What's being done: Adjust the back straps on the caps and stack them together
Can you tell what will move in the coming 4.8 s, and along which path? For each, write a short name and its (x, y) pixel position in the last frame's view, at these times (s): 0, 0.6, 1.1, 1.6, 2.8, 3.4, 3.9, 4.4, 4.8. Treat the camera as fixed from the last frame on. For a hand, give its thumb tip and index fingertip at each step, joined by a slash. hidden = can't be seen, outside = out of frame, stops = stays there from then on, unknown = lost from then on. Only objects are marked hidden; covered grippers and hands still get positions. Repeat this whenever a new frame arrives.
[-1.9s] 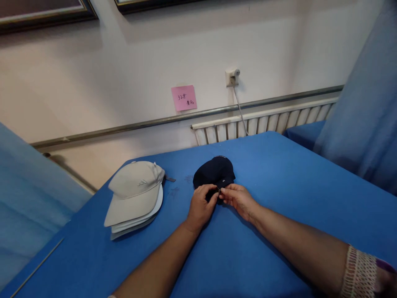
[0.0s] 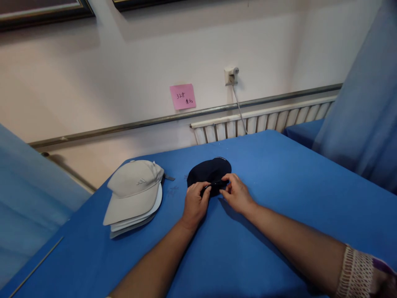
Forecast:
left hand: (210, 188)/(212, 185) (209, 187)/(211, 187) (212, 190)/(214, 188) (217, 195)/(217, 198) (217, 194)/(218, 187) (218, 197)/(217, 190) (218, 197)/(216, 192) (214, 192)/(213, 190) (214, 192)/(215, 193)
right hand: (222, 191)/(222, 182) (219, 193)/(220, 187) (222, 191)/(223, 192) (220, 192)/(222, 196) (221, 185)/(227, 189) (219, 190)/(227, 192) (222, 189)/(228, 190) (223, 187)/(226, 187) (223, 186)/(227, 187)

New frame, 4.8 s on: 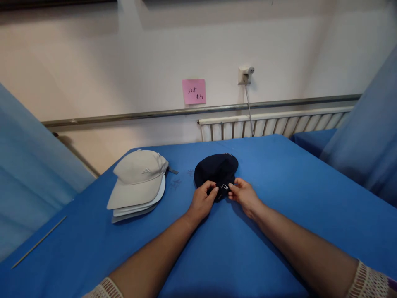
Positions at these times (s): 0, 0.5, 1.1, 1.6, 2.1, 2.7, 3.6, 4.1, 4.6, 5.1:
left hand: (218, 188)/(218, 190) (219, 188)/(217, 188) (222, 191)/(221, 191) (223, 194)/(223, 191) (221, 192)/(221, 190) (223, 194)/(223, 189) (221, 192)/(222, 188) (220, 193)/(222, 186) (224, 196)/(224, 183) (221, 193)/(226, 186)

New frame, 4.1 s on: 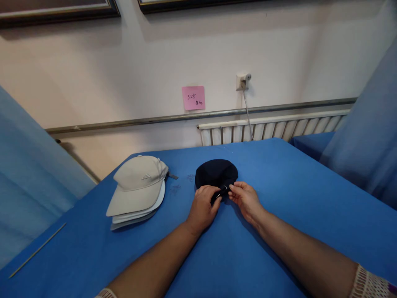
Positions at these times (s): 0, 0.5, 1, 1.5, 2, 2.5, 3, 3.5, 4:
left hand: (220, 199)/(222, 191) (225, 201)/(224, 189) (221, 198)/(226, 191) (220, 197)/(224, 193) (215, 191)/(217, 190) (217, 194)/(219, 191) (218, 201)/(224, 196) (221, 202)/(229, 196) (218, 205)/(226, 204)
right hand: (229, 185)/(235, 185) (230, 184)/(236, 184) (229, 186)/(235, 185) (229, 185)/(235, 184) (226, 188)/(232, 185) (225, 198)/(223, 195) (237, 192)/(235, 190) (239, 190)/(236, 187) (241, 193)/(235, 189)

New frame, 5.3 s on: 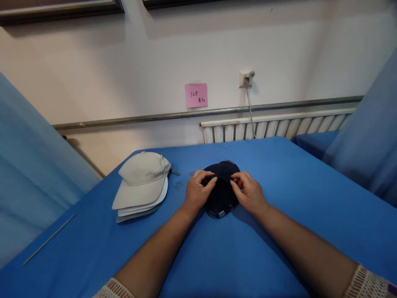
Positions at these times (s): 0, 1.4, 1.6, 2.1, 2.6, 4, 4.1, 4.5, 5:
dark navy baseball cap: (221, 187) (224, 190) (219, 187) (222, 191) (225, 193) (226, 194) (226, 194) (218, 196) (221, 197)
left hand: (215, 179)/(215, 177) (210, 188)/(204, 194) (198, 179)/(194, 187) (197, 178)/(195, 186) (210, 189)/(209, 193) (220, 202)/(215, 193) (218, 197)/(216, 194) (195, 181)/(198, 185) (209, 195)/(210, 185)
right hand: (233, 183)/(231, 179) (236, 179)/(236, 183) (238, 177)/(239, 182) (238, 178)/(240, 185) (232, 185)/(235, 190) (230, 186)/(235, 193) (229, 187)/(234, 194) (240, 175)/(240, 174) (241, 178)/(242, 174)

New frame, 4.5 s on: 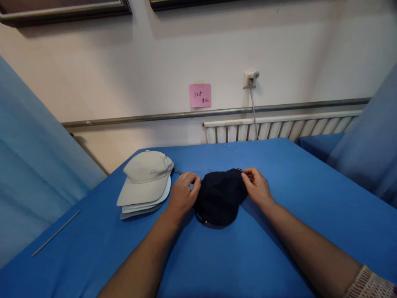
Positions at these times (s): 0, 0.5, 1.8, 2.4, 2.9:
dark navy baseball cap: (221, 195) (223, 196) (216, 185) (210, 185) (211, 186)
left hand: (198, 180)/(201, 184) (211, 193)/(213, 184) (203, 166)/(208, 158) (194, 162)/(194, 156) (194, 183)/(192, 183)
right hand: (243, 175)/(242, 174) (243, 178)/(244, 174) (240, 184)/(240, 173) (238, 185)/(243, 182) (237, 187)/(241, 184)

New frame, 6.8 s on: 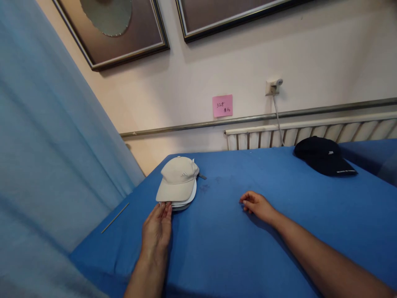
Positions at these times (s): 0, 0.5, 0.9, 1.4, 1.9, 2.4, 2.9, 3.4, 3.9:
beige baseball cap: (177, 177) (182, 166) (233, 202) (246, 187) (247, 187) (236, 178) stops
left hand: (165, 205)/(163, 202) (183, 182)/(181, 181) (209, 166)/(207, 170) (226, 155)/(222, 156) (233, 189)/(229, 183) (219, 178)/(215, 172) (237, 209)/(241, 205) (241, 221)/(241, 218) (237, 199)/(238, 201)
right hand: (243, 204)/(241, 202) (243, 201)/(243, 200) (277, 172)/(270, 177) (262, 176)/(259, 177) unknown

